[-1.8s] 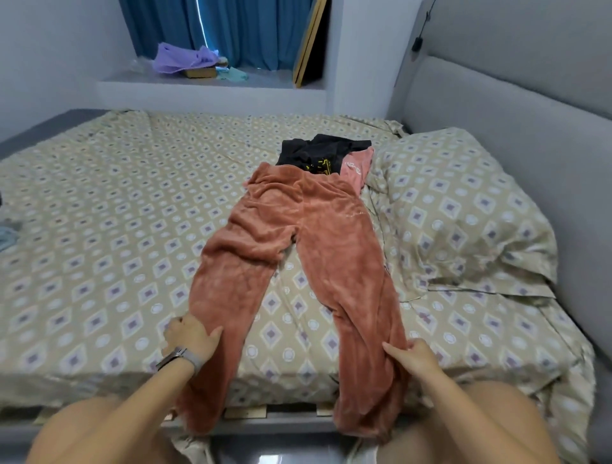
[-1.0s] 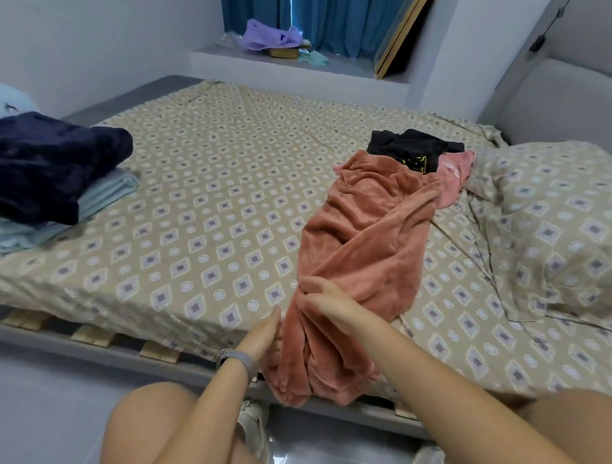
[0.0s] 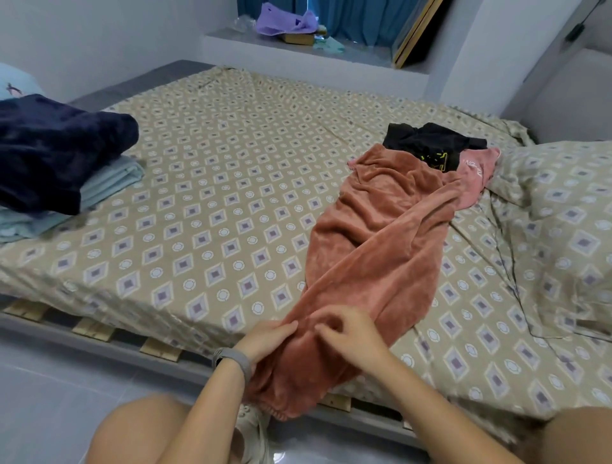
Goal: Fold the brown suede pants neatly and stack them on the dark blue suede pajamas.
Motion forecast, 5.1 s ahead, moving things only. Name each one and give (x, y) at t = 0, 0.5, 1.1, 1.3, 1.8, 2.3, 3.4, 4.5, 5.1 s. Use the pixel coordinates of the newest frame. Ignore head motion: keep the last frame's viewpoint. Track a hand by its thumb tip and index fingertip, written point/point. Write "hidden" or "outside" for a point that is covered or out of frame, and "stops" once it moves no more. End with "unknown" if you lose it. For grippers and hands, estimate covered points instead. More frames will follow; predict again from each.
brown suede pants: (373, 268) (370, 263) (364, 250) (367, 248) (343, 242) (333, 245) (338, 259) (352, 256) (340, 264)
left hand: (298, 323)/(303, 332) (298, 306)/(295, 313) (270, 297)/(261, 297) (259, 290)/(250, 291) (233, 293)/(223, 296) (247, 287)/(232, 295) (241, 254)/(235, 245) (332, 246)/(319, 231) (334, 235)/(320, 234)
right hand: (319, 325)/(308, 316) (311, 289)/(305, 264) (289, 273)/(293, 265) (300, 269)/(296, 253) (336, 213)/(342, 205) (327, 213)/(321, 204) (411, 183)/(406, 185) (370, 185)/(360, 162) (380, 203)/(385, 200)

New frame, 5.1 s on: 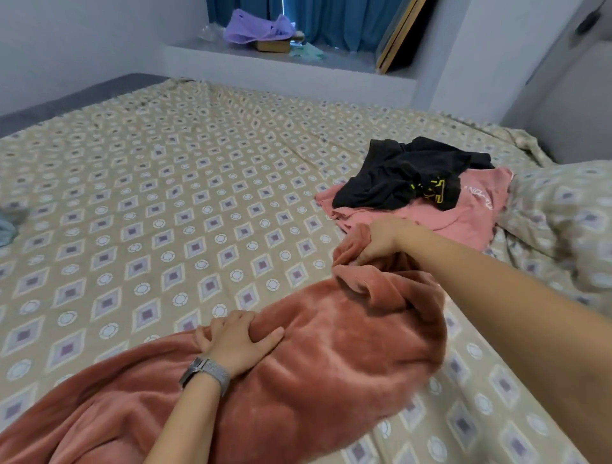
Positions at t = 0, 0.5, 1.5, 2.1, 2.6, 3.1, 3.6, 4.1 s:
brown suede pants: (292, 373) (402, 392) (391, 427) (385, 455) outside outside outside outside
left hand: (281, 326)/(265, 318) (302, 325)/(314, 314) (371, 458)/(370, 463) (365, 445)/(331, 445) (327, 437)/(328, 426) (320, 443)/(325, 428) outside/(303, 455) outside/(114, 443)
right hand: (351, 269)/(360, 260) outside outside outside outside outside outside outside/(338, 420)

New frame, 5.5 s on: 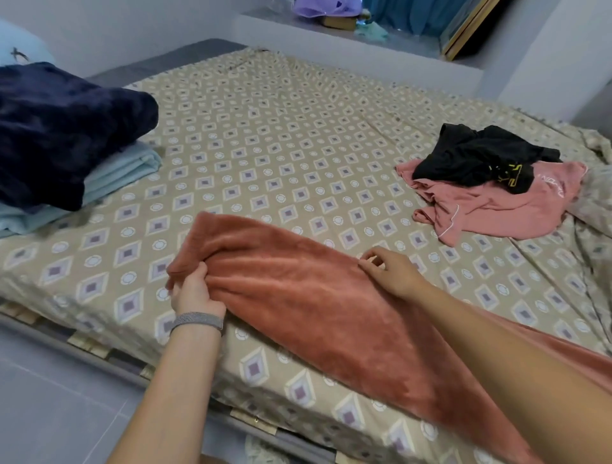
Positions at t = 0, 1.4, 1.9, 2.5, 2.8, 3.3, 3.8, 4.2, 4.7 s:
brown suede pants: (382, 340) (453, 369) (432, 362) (444, 369) (454, 365) (424, 331) (417, 337) (406, 335) (396, 338)
left hand: (208, 260)/(199, 257) (526, 338)/(520, 346) (445, 365)/(483, 354) (611, 438)/(575, 388) (542, 347)/(548, 337) (351, 288)/(364, 296) (383, 307)/(386, 280) (479, 368)/(486, 332) (433, 319)/(397, 274)
right hand: (359, 262)/(362, 264) (608, 424)/(582, 392) outside outside outside (394, 341)/(418, 309) (507, 322)/(517, 280) (488, 379)/(473, 334) (575, 446)/(565, 435)

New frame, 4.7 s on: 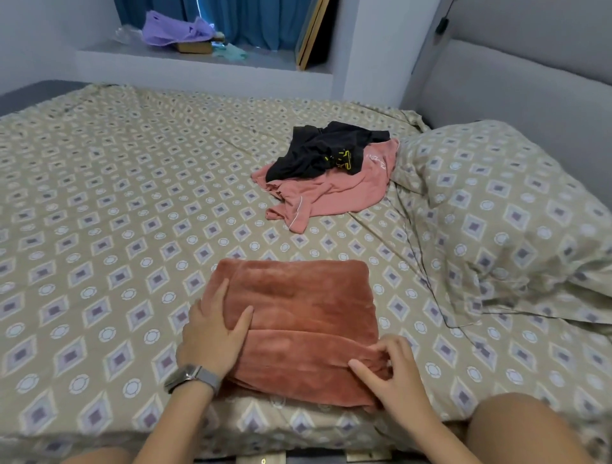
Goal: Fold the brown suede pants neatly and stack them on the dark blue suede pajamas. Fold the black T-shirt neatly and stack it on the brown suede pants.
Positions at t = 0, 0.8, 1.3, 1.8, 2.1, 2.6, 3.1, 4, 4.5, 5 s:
brown suede pants: (296, 327) (302, 356) (179, 331) outside outside outside stops
black garment with yellow print: (325, 149) (325, 149) (325, 149) hidden hidden hidden (326, 139) (328, 160) (330, 159) (327, 192)
left hand: (252, 304)/(224, 275) (238, 297)/(230, 304) outside outside outside outside (221, 160)/(191, 157) (299, 177)/(293, 159) (294, 172)/(295, 175) (300, 233)/(297, 235)
right hand: (351, 364)/(366, 357) (314, 295)/(322, 277) (100, 186)/(125, 184) outside outside outside (282, 152)/(300, 149) (301, 190)/(303, 178) (329, 189)/(321, 183) (336, 243)/(329, 233)

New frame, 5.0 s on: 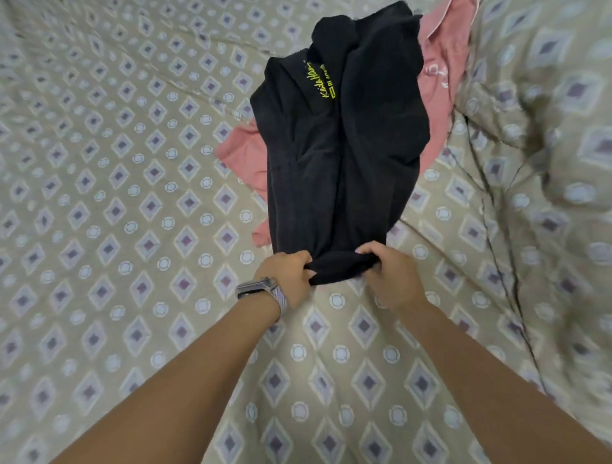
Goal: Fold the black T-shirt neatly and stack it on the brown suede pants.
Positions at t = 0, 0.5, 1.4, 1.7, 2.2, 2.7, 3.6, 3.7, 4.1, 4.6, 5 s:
black garment with yellow print: (342, 144) (337, 170) outside outside hidden hidden hidden hidden hidden hidden hidden
left hand: (309, 264)/(307, 261) (316, 259)/(307, 273) outside outside unknown
right hand: (369, 270)/(356, 258) (351, 259)/(354, 259) outside unknown

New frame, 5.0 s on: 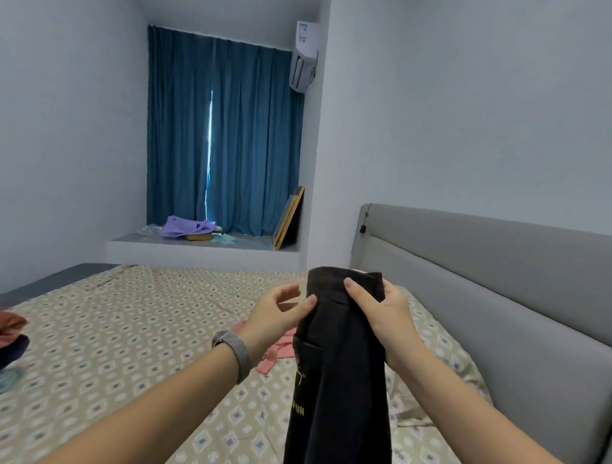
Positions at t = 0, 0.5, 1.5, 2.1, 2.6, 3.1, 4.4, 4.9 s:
black garment with yellow print: (339, 373) (282, 342) (320, 429) (289, 424) (286, 421) (288, 413) (292, 418) (288, 420)
left hand: (321, 297)/(302, 288) (260, 278)/(258, 283) (352, 396)/(344, 394) (271, 395)/(263, 386) (204, 441)/(201, 435) (195, 418)/(194, 423) (205, 411)/(201, 401) (199, 404)/(186, 422)
right hand: (345, 280)/(345, 276) (316, 271)/(313, 272) (370, 417)/(383, 431) (338, 398)/(339, 387) outside/(220, 430) (260, 391)/(257, 377) (265, 393)/(279, 384) (259, 397)/(282, 383)

